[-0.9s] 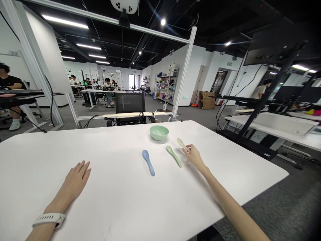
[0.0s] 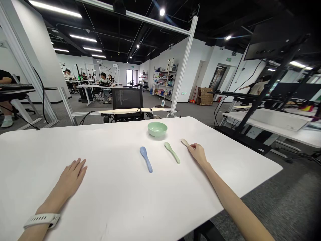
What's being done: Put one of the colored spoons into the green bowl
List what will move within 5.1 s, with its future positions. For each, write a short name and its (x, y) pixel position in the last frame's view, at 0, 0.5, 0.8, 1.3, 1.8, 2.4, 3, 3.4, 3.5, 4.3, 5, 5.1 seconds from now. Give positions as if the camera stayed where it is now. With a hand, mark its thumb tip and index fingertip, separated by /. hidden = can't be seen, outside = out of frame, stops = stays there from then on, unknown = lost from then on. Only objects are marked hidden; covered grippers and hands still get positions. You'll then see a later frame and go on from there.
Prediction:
right hand: (186, 145)/(189, 147) (187, 145)/(189, 147) (187, 145)/(189, 146) (175, 149)/(173, 148) (173, 150)/(172, 149) (174, 150)/(172, 149) (174, 150)/(172, 149) (174, 150)/(172, 149) (174, 150)/(172, 149) (174, 149)/(172, 148) (175, 147)/(171, 145) (175, 147)/(171, 145)

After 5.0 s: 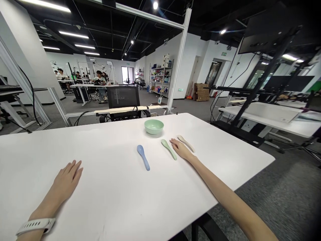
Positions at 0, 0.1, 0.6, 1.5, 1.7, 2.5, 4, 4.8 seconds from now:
beige plastic spoon: (186, 143) (186, 143) (186, 143) (184, 139) (171, 127) (159, 128) (155, 128) (172, 125)
right hand: (172, 144)/(168, 142) (172, 144)/(167, 142) (172, 144)/(167, 142) (186, 141)/(185, 141) (176, 130)/(174, 131) (163, 123)/(162, 123) (157, 126)/(157, 126) (174, 127)/(173, 126)

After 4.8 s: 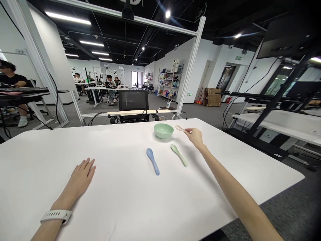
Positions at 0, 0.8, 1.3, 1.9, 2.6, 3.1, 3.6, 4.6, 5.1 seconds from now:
blue plastic spoon: (153, 161) (153, 161) (153, 161) (153, 161) (153, 161) (167, 155) (175, 154) stops
green plastic spoon: (179, 155) (179, 155) (179, 155) (174, 160) (156, 146) (151, 159) (153, 160) (156, 161) (156, 161)
beige plastic spoon: (183, 130) (196, 146) (197, 148) stops
left hand: (93, 167)/(93, 161) (92, 168)/(91, 161) (93, 168)/(92, 161) (134, 161)/(136, 159) (156, 154)/(156, 157) (152, 160)/(152, 168) (160, 165)/(154, 160) (164, 170)/(156, 156) unknown
right hand: (185, 132)/(183, 132) (196, 148)/(196, 149) unknown

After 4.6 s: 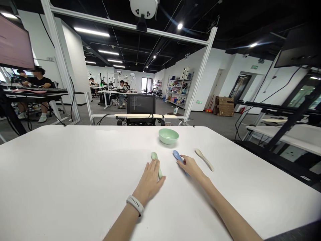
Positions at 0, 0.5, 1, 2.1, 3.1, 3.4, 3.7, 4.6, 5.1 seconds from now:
right hand: (178, 160)/(177, 161) (178, 160)/(177, 161) (178, 159)/(177, 161) (180, 156)/(178, 151) (180, 156)/(178, 152) (181, 155)/(178, 151) (183, 154)/(180, 150) (183, 155)/(179, 152) (187, 153)/(183, 148)

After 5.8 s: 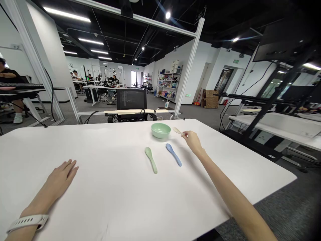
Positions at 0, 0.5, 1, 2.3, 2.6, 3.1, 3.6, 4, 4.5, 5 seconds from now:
green plastic spoon: (151, 159) (151, 159) (151, 159) (151, 159) (151, 159) (151, 159) (153, 155) (185, 143) (193, 146) (194, 146)
beige plastic spoon: (181, 133) (163, 132) (164, 132) (163, 131) (155, 129) (136, 155) (141, 161) (148, 159) stops
left hand: (75, 168)/(74, 161) (76, 169)/(74, 162) (75, 168)/(74, 162) (75, 169)/(75, 162) (107, 157)/(109, 157) (140, 153)/(134, 164) (139, 157)/(139, 164) (145, 153)/(145, 159) (148, 160)/(148, 155) (154, 171)/(153, 156)
right hand: (182, 135)/(181, 135) (164, 130)/(165, 130) (178, 143)/(175, 140) (164, 131)/(164, 131) (157, 132)/(155, 128) (140, 158)/(139, 157) (154, 158)/(150, 151) (185, 145)/(183, 142) (195, 149)/(192, 146) (194, 147)/(193, 149)

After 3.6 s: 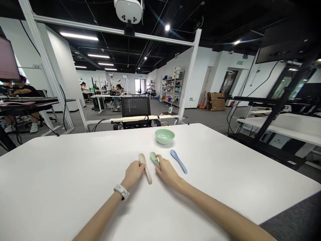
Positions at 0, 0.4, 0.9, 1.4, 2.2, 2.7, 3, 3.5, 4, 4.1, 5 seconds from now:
green plastic spoon: (157, 163) (189, 149) (199, 153) stops
beige plastic spoon: (146, 168) (153, 166) stops
left hand: (144, 164)/(144, 171) (150, 160)/(150, 166) (153, 168)/(152, 162) (159, 179)/(158, 163) (158, 178)/(157, 163) (157, 178)/(156, 163) (158, 178)/(157, 163) (137, 163)/(136, 151) (89, 173)/(88, 166) stops
right hand: (159, 165)/(155, 158) (190, 151)/(189, 148) (202, 155)/(198, 152) (200, 153)/(199, 155) (199, 153)/(200, 155) (200, 154)/(200, 155) (200, 154)/(200, 154) (194, 152)/(190, 148) (181, 153)/(177, 152) (181, 154)/(177, 152) (182, 151)/(177, 148)

